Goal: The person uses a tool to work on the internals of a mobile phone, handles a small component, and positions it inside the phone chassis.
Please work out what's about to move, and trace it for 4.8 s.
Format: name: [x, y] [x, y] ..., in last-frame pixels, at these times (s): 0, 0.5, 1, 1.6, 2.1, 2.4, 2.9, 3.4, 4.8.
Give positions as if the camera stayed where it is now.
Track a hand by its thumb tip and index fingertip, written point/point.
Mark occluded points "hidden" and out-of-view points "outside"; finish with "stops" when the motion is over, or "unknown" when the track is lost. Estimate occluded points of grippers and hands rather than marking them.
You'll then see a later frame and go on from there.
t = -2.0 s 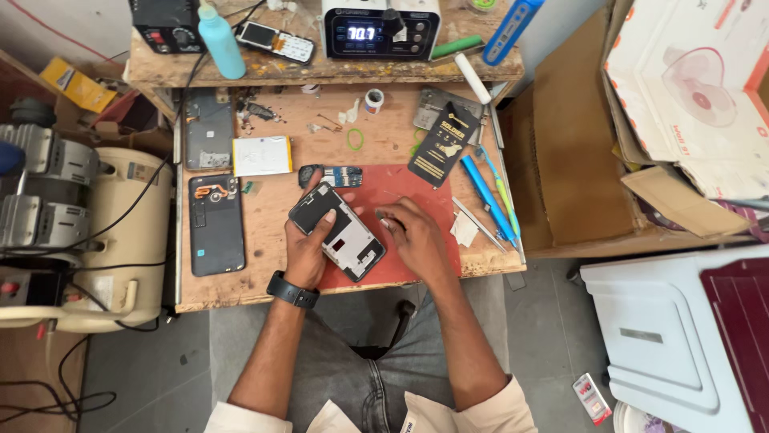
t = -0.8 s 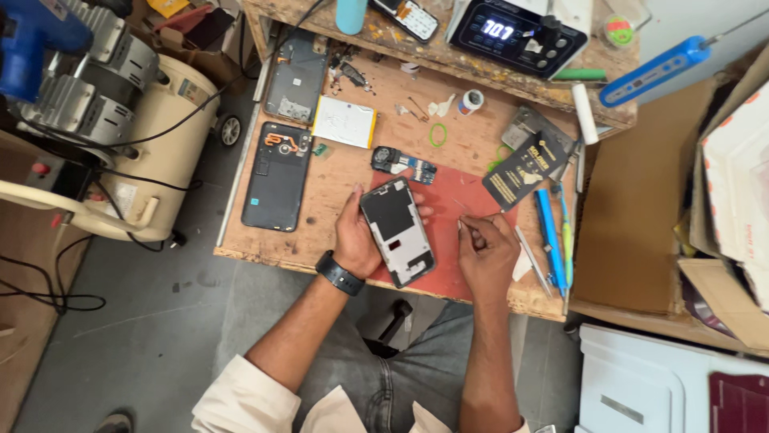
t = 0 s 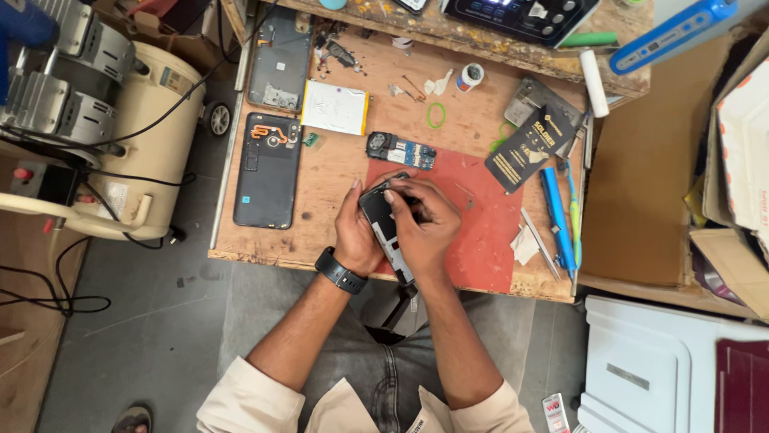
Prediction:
right hand: [392, 190]/[396, 182] [393, 196]/[398, 187] [387, 203]/[394, 200] [389, 201]/[394, 195] [391, 201]/[395, 195] [387, 204]/[393, 198] [388, 205]/[392, 197] [386, 206]/[391, 201] [383, 207]/[388, 202]

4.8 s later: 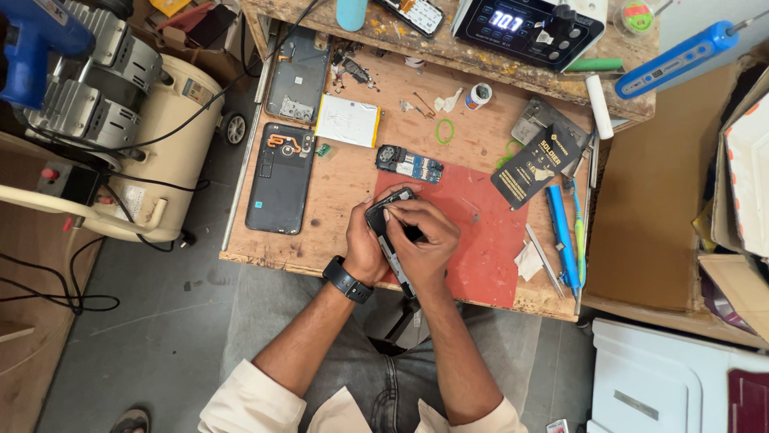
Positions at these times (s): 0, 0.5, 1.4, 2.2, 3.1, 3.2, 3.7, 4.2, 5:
black and silver phone chassis: [394, 241] [394, 241] [394, 240] [395, 241] [396, 241] [395, 241] [406, 247] stops

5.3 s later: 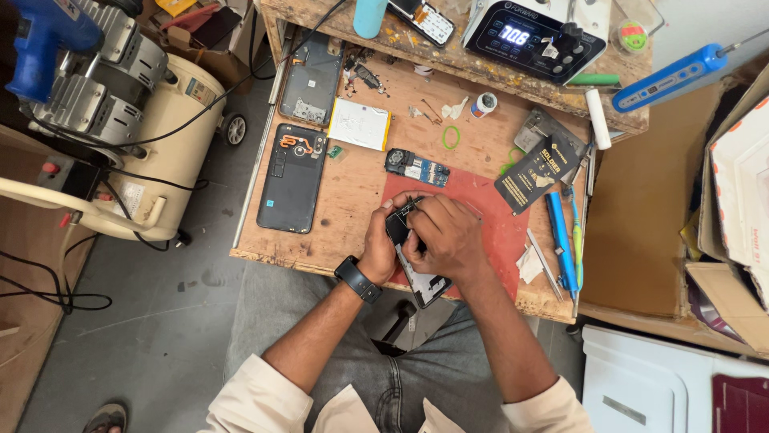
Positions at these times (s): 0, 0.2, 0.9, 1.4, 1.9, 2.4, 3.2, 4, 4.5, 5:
right hand: [413, 230]/[414, 220] [417, 240]/[419, 231] [485, 210]/[487, 212] [481, 210]/[503, 190] [404, 218]/[409, 211] [399, 222]/[404, 217] [401, 219]/[404, 211] [405, 222]/[407, 202] [393, 225]/[395, 213] [395, 217]/[402, 212]

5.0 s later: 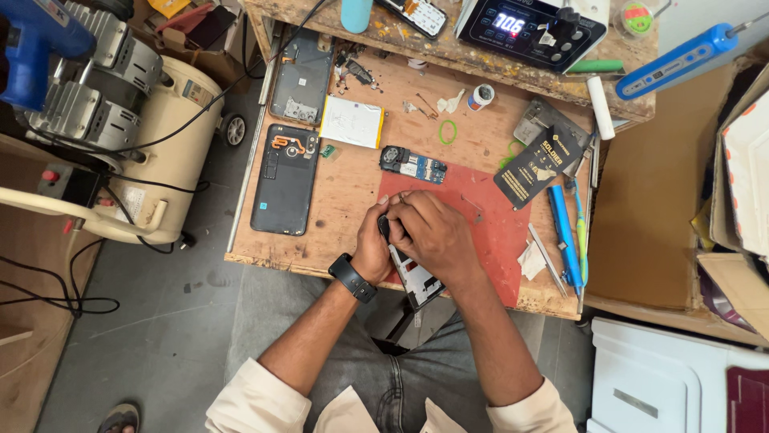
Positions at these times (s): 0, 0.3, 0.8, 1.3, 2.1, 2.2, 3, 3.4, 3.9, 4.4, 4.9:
left hand: [381, 201]/[411, 197] [382, 200]/[414, 196] [381, 200]/[421, 198] [383, 198]/[427, 198] [381, 201]/[411, 197] [382, 200]/[409, 200] [378, 192]/[429, 196] [374, 193]/[414, 190] [377, 195]/[419, 197] stops
right hand: [391, 216]/[397, 211] [398, 224]/[402, 215] [412, 245]/[415, 238] [466, 193]/[477, 182] [387, 220]/[393, 213] [389, 220]/[394, 213] [475, 188]/[479, 167] [407, 221]/[405, 214] [391, 221]/[397, 212] stops

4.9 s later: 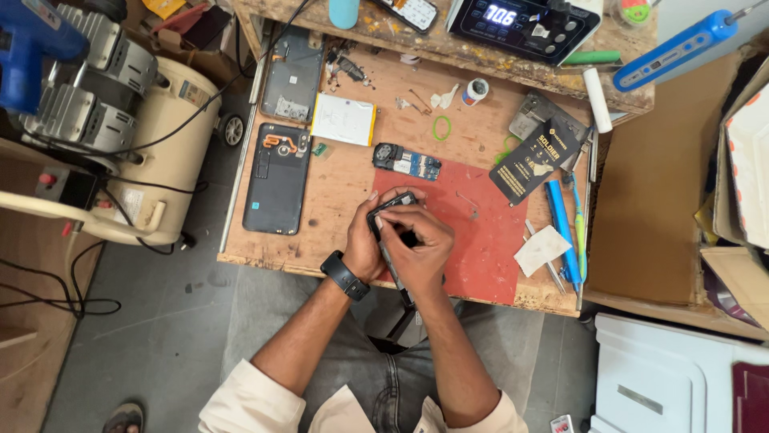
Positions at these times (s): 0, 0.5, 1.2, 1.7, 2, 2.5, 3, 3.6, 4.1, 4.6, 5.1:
black and silver phone chassis: [394, 247] [394, 248] [395, 247] [395, 247] [397, 247] [396, 249] [401, 256] [411, 256] [413, 257] [409, 255] [399, 256]
left hand: [374, 192]/[416, 195] [377, 192]/[419, 197] [378, 193]/[419, 195] [380, 194]/[420, 197] [378, 194]/[420, 196] [378, 196]/[421, 199] [381, 195]/[422, 199] [380, 197]/[413, 193] [383, 197]/[409, 206] [384, 190]/[432, 201] [372, 188]/[429, 203]
right hand: [385, 218]/[387, 211] [384, 220]/[386, 211] [386, 219]/[389, 211] [383, 220]/[387, 214] [386, 218]/[390, 212] [385, 220]/[388, 215] [397, 219]/[400, 210] [399, 230]/[384, 214] [399, 228]/[389, 211] [461, 206]/[464, 206] [492, 196]/[514, 160]

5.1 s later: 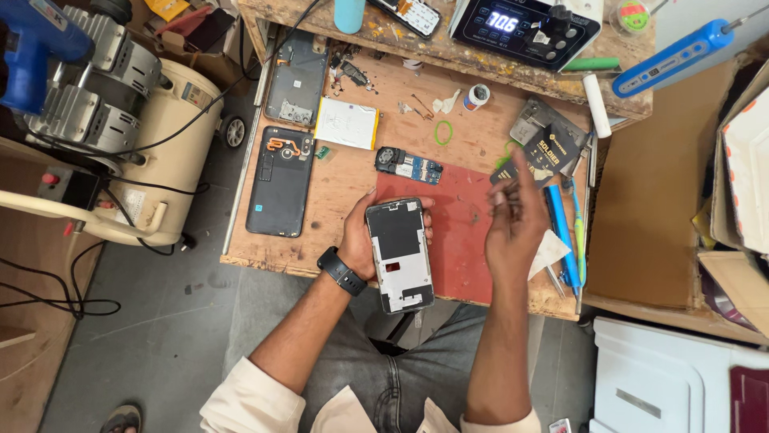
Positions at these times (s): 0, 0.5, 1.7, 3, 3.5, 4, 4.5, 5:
left hand: [373, 188]/[430, 202] [379, 195]/[408, 207] [387, 194]/[430, 206] [387, 199]/[416, 210] [387, 196]/[414, 206] [385, 196]/[408, 208] [388, 195]/[416, 208] [399, 198]/[426, 214]
right hand: [493, 195]/[515, 159] [391, 214]/[395, 206] [396, 219]/[403, 218] [395, 218]/[401, 218] [396, 219]/[401, 220] [399, 222]/[402, 220] [394, 229]/[391, 214] [416, 236]/[414, 225]

